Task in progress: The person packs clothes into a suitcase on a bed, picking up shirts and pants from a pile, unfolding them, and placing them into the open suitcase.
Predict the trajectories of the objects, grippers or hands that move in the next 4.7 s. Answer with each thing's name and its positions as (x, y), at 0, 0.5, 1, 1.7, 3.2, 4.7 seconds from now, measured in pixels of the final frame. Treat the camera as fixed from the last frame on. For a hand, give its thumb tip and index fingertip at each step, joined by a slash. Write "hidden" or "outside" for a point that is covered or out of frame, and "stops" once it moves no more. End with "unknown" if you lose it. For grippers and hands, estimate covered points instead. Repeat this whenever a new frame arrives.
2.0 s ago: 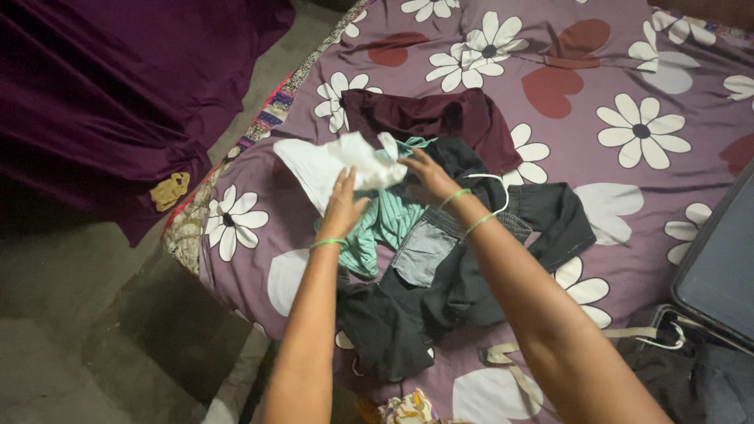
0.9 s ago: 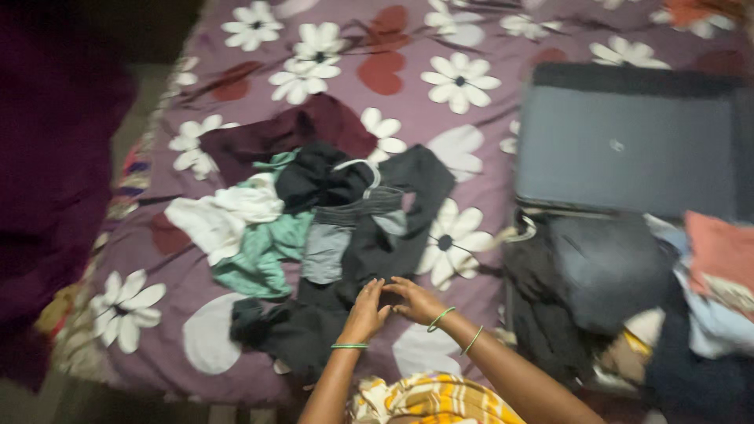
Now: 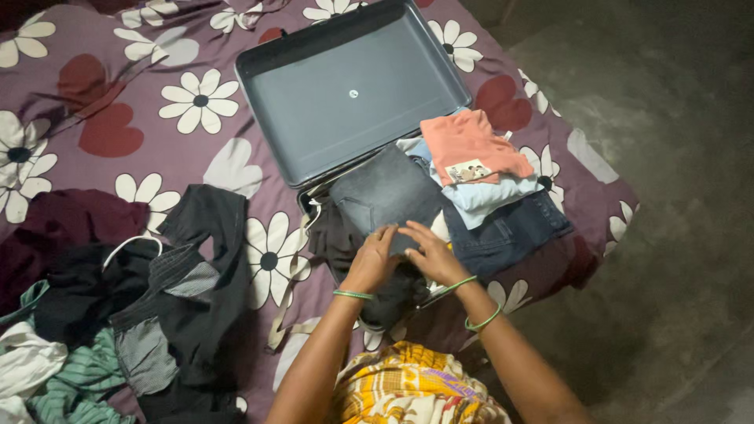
coral printed T-shirt: (471, 150) (471, 150) (473, 149) (405, 226) (388, 257) (402, 250)
left hand: (399, 259)/(394, 225) (408, 252)/(409, 217) (412, 251)/(409, 216) (376, 244)/(383, 243) (376, 270)/(377, 270) (351, 240)/(356, 212)
right hand: (409, 254)/(402, 230) (440, 193)/(438, 177) (446, 175)/(449, 170) (395, 272)/(399, 270) (373, 318)/(370, 313) (482, 167)/(471, 155)

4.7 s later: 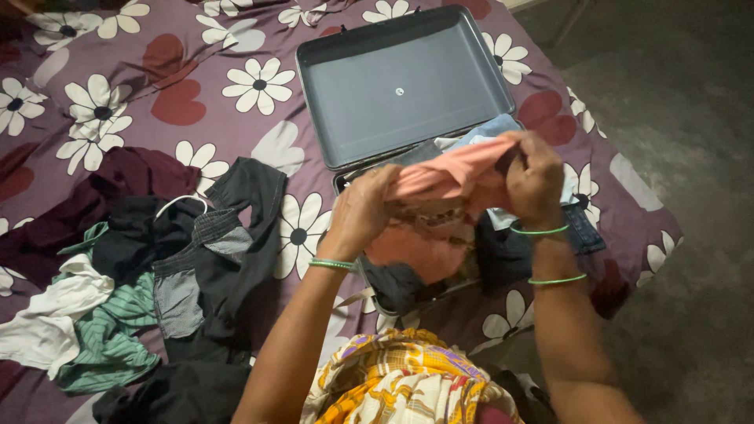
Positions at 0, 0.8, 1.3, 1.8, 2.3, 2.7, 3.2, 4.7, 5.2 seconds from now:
coral printed T-shirt: (434, 206) (452, 165) (420, 224) (358, 235) (356, 231) (379, 208) (351, 216) (276, 285) (288, 266)
left hand: (387, 198)/(396, 172) (291, 145)/(294, 127) (242, 139)/(246, 131) (297, 162)/(306, 143) (309, 166)/(320, 149) (262, 169)/(265, 143) (235, 171)/(252, 152) (260, 297)/(260, 282) (336, 263)/(338, 250)
right hand: (516, 145)/(508, 133) (626, 81)/(621, 81) (568, 179)/(558, 159) (554, 147)/(552, 145) (404, 253)/(400, 226) (505, 162)/(491, 148) (457, 127)/(455, 126) (319, 292)/(304, 287) (365, 268)/(357, 262)

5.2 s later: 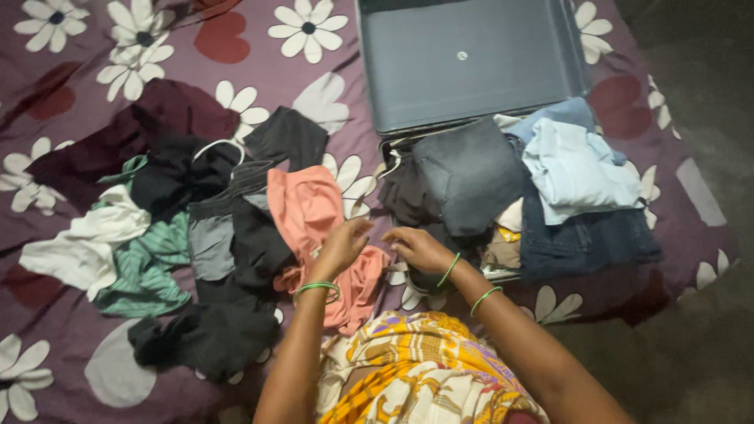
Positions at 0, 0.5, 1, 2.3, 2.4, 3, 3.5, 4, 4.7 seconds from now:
pale blue button-up shirt: (577, 171) (577, 171) (576, 157) (461, 229) (462, 222) (489, 214) (484, 199) (526, 154) (473, 224)
left hand: (364, 237)/(368, 224) (428, 242)/(427, 218) (434, 256)/(437, 241) (411, 226)/(424, 221) (419, 223)/(429, 216) (456, 200)/(463, 149) (429, 151)/(432, 114) (369, 80)/(375, 66) (370, 187)/(370, 179)
right hand: (394, 248)/(386, 240) (496, 208)/(496, 201) (533, 196)/(547, 182) (452, 271)/(453, 267) (465, 247)/(461, 242) (580, 208)/(582, 143) (582, 123)/(587, 117) (701, 68)/(712, 59) (534, 210)/(529, 203)

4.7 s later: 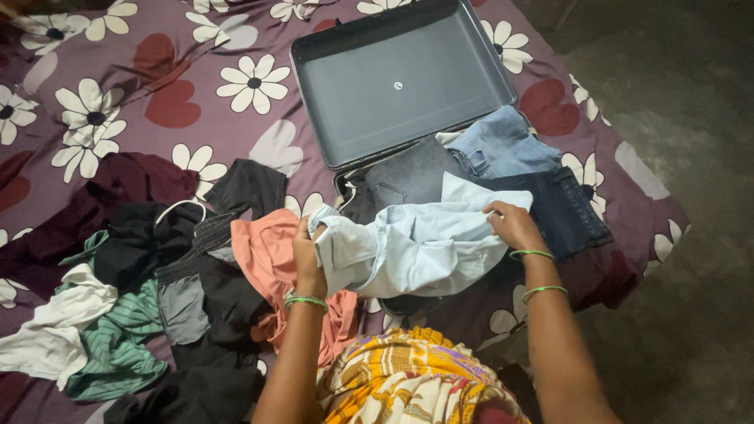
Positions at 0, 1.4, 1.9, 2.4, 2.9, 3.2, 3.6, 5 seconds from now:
pale blue button-up shirt: (422, 244) (478, 170) (460, 223) (450, 224) (418, 239) (414, 243) (415, 245) (434, 225)
left hand: (327, 224)/(326, 217) (317, 222)/(312, 212) (347, 264)/(345, 248) (360, 256)/(354, 237) (385, 264)/(384, 252) (378, 263)/(381, 247) (385, 273)/(393, 259) (334, 240)/(335, 227)
right hand: (490, 219)/(485, 213) (642, 147)/(624, 130) (562, 225)/(577, 218) (520, 223)/(525, 209) (398, 331)/(388, 327) (437, 243)/(430, 238) (464, 221)/(466, 208) (540, 166)/(547, 158)

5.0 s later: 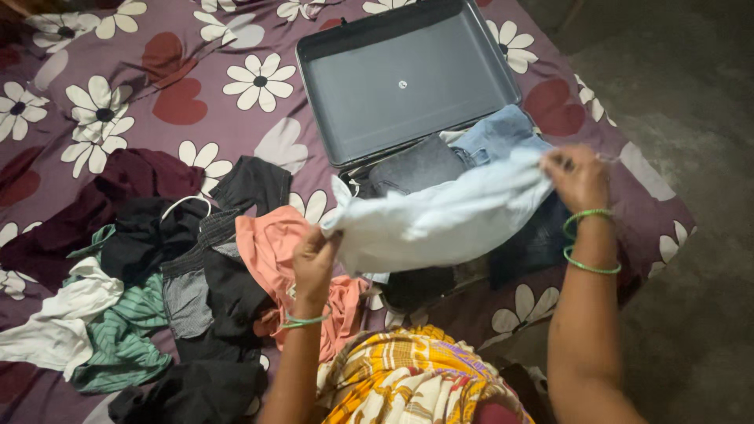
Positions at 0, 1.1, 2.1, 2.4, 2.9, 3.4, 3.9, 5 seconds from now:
pale blue button-up shirt: (438, 221) (469, 217) (517, 191) (512, 179) (493, 161) (438, 183) (416, 230) (402, 216)
left hand: (338, 235)/(340, 222) (376, 260)/(375, 241) (339, 199)/(338, 193) (296, 189)/(294, 184) (416, 254)/(394, 194) (380, 219)/(392, 217) (316, 231)/(326, 220) (370, 243)/(366, 229)
right hand: (545, 164)/(551, 156) (446, 236)/(441, 229) (672, 142)/(702, 126) (653, 146)/(680, 127) (531, 143)/(559, 107) (465, 149)/(496, 93) (462, 242)/(474, 194) (410, 258)/(385, 244)

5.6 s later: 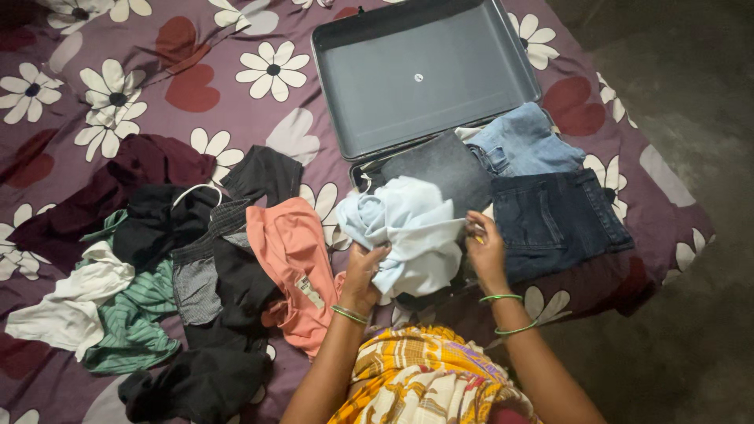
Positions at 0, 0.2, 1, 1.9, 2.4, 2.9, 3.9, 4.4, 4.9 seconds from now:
pale blue button-up shirt: (404, 233) (437, 228) (479, 201) (422, 223) (420, 200) (419, 200) (435, 224) (426, 228) (415, 220)
left hand: (389, 250)/(383, 226) (403, 268)/(408, 249) (393, 240)/(379, 210) (397, 234)/(399, 232) (412, 237)/(409, 225) (393, 232)/(389, 220) (415, 280)/(416, 265) (377, 273)/(353, 228) (351, 243)/(365, 233)
right hand: (467, 240)/(467, 216) (462, 275)/(455, 257) (521, 185)/(527, 177) (483, 187)/(486, 167) (451, 281)/(445, 279) (513, 211)/(502, 199) (488, 234)/(499, 204) (466, 238)/(466, 218) (477, 213)/(481, 186)

